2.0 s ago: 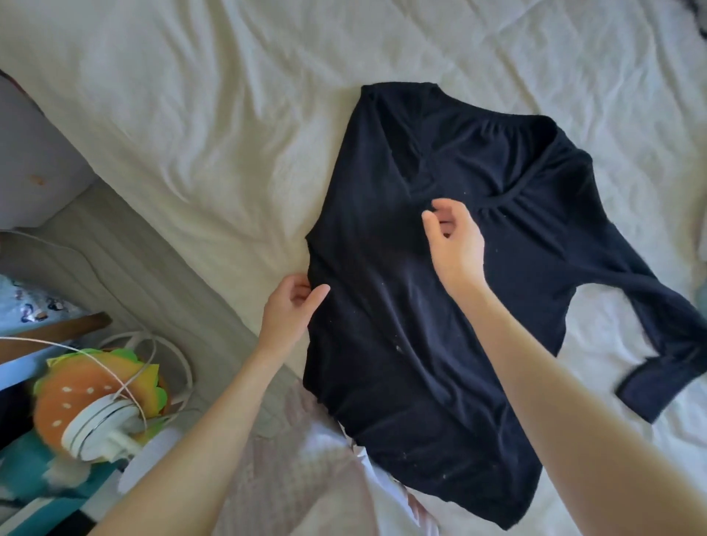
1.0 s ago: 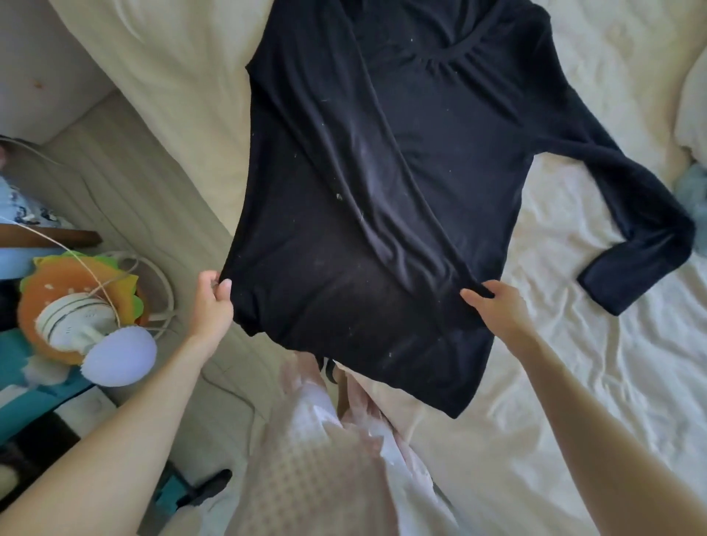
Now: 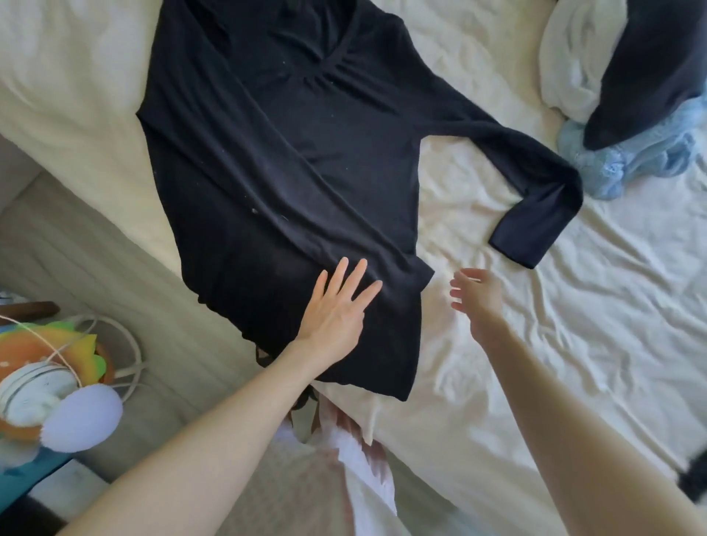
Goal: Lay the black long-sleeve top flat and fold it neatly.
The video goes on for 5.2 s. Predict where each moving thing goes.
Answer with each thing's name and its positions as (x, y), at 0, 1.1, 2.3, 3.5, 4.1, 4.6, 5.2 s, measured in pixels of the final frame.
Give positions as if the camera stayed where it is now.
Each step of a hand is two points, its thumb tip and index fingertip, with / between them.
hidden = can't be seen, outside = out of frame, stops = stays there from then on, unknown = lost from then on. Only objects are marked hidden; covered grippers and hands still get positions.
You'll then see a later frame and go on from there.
black long-sleeve top: (309, 188) (329, 181) (316, 161) (327, 152) (313, 153) (297, 167) (294, 185)
left hand: (359, 307)/(376, 271) (391, 268)/(371, 251) (323, 207)/(322, 206) (403, 51)/(394, 57) (359, 80)/(357, 58) (289, 234)/(269, 207) (199, 332)/(198, 327)
right hand: (459, 273)/(458, 271) (429, 285)/(415, 279) (421, 169)/(391, 180) (405, 133)/(403, 131) (378, 124)/(376, 147) (363, 167)/(363, 172) (288, 253)/(285, 258)

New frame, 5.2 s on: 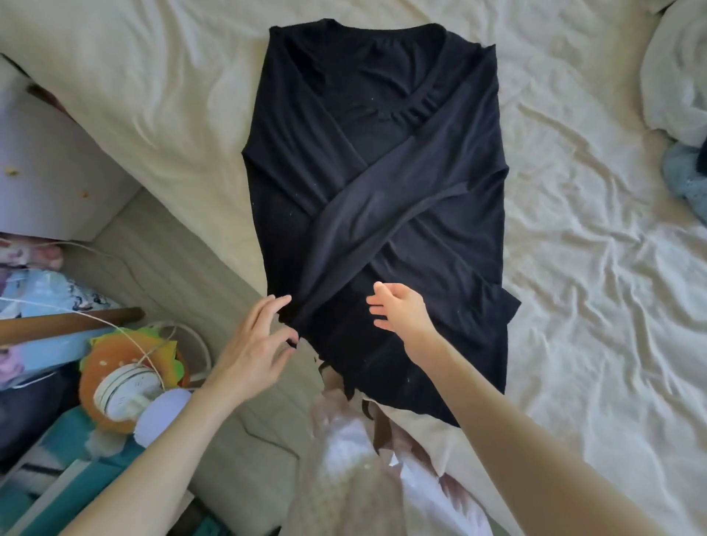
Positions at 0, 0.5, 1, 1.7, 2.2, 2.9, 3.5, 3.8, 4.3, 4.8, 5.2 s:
black long-sleeve top: (381, 216) (372, 203) (367, 205) (367, 219) (376, 234) (373, 245) (382, 263) (380, 185) (376, 105) (372, 104) (372, 114)
left hand: (289, 355)/(289, 351) (318, 241)/(314, 229) (296, 271)/(291, 276) (279, 266)/(269, 252) (284, 359)/(281, 369) (267, 400)/(266, 394) (226, 392)/(223, 395) (204, 246)/(206, 247) outside (262, 130)/(256, 122) (258, 190)/(267, 203)
right hand: (376, 284)/(371, 287) (339, 268)/(346, 283) (308, 297)/(307, 292) (373, 308)/(384, 283) (415, 377)/(416, 349) (475, 410)/(479, 407) (548, 397)/(545, 403) (580, 248)/(571, 253) outside (470, 141)/(486, 123) (498, 189)/(493, 193)

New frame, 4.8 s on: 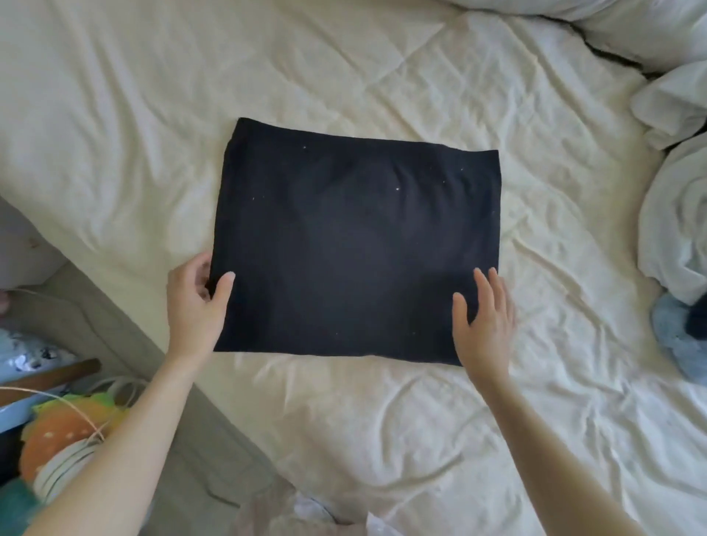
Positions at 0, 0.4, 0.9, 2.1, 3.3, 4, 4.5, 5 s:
black long-sleeve top: (356, 245) (356, 250) (358, 263) (455, 271) (458, 348) (433, 306) (433, 314) (438, 396)
left hand: (229, 269)/(223, 254) (223, 325)/(234, 330) (226, 319)/(231, 319) (370, 364)/(390, 355) (394, 337)/(400, 314) (413, 310)/(425, 272) (367, 277)/(371, 287) (366, 329)/(365, 325)
right hand: (460, 294)/(478, 270) (485, 339)/(480, 342) (473, 335)/(489, 313) (498, 349)/(497, 351) (528, 366)/(515, 378) (439, 309)/(445, 271) (480, 295)/(476, 301) (488, 373)/(482, 358)

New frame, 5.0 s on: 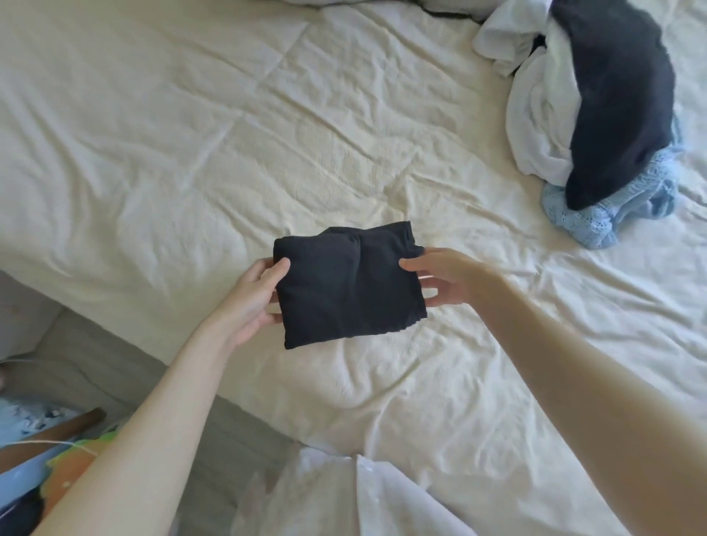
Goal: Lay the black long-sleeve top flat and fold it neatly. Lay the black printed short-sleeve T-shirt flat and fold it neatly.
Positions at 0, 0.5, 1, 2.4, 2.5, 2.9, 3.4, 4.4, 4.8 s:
black long-sleeve top: (349, 284) (474, 434) outside outside outside outside outside stops
black printed short-sleeve T-shirt: (619, 99) (619, 99) (619, 99) (619, 99) (619, 99) (619, 99) (619, 99) (619, 99) (633, 98)
left hand: (287, 255)/(292, 259) (429, 486)/(420, 438) outside outside outside outside outside (484, 305)/(487, 248) (476, 306)/(480, 243)
right hand: (399, 269)/(395, 261) (608, 483)/(592, 452) outside outside outside outside outside (611, 246)/(614, 223) (583, 174)/(594, 159)

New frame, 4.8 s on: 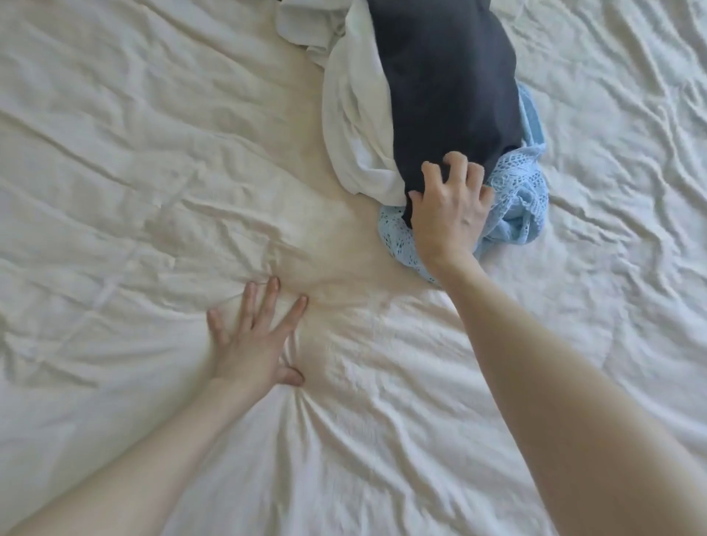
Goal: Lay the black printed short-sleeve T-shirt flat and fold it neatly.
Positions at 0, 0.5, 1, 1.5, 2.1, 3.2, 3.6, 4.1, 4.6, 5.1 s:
black printed short-sleeve T-shirt: (447, 83) (443, 20) hidden hidden hidden hidden hidden hidden hidden hidden
left hand: (307, 378)/(294, 292) (318, 351)/(308, 287) unknown
right hand: (418, 191)/(431, 170) (539, 119)/(519, 116) unknown

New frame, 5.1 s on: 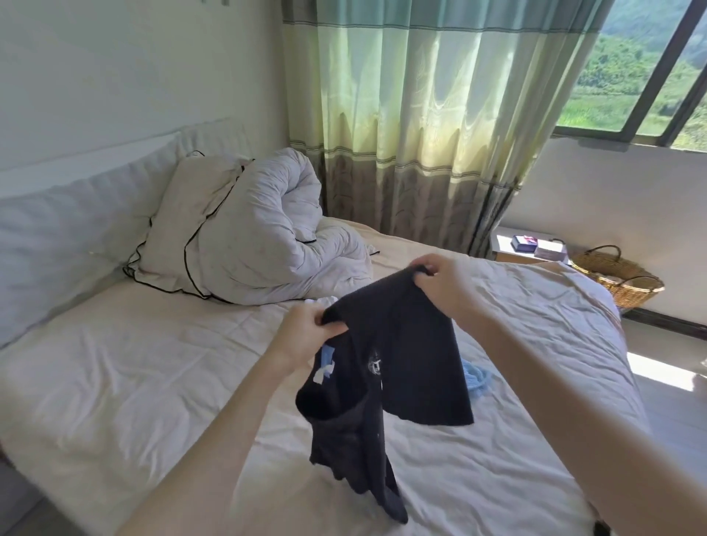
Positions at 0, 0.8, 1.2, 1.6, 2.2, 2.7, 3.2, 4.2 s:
black printed short-sleeve T-shirt: (376, 370) (362, 368) (325, 359) (286, 360) outside outside (128, 431) (205, 411)
left hand: (346, 325)/(341, 333) (316, 326)/(327, 322) (230, 265)/(241, 263) (167, 266)/(193, 270) outside/(14, 444) outside (52, 347)/(46, 347) (97, 396)/(92, 399)
right hand: (416, 274)/(406, 266) (390, 253)/(388, 257) (408, 230)/(402, 228) (392, 249)/(386, 249) (344, 345)/(338, 347) (239, 389)/(262, 385) (215, 306)/(220, 308) (166, 414)/(176, 395)

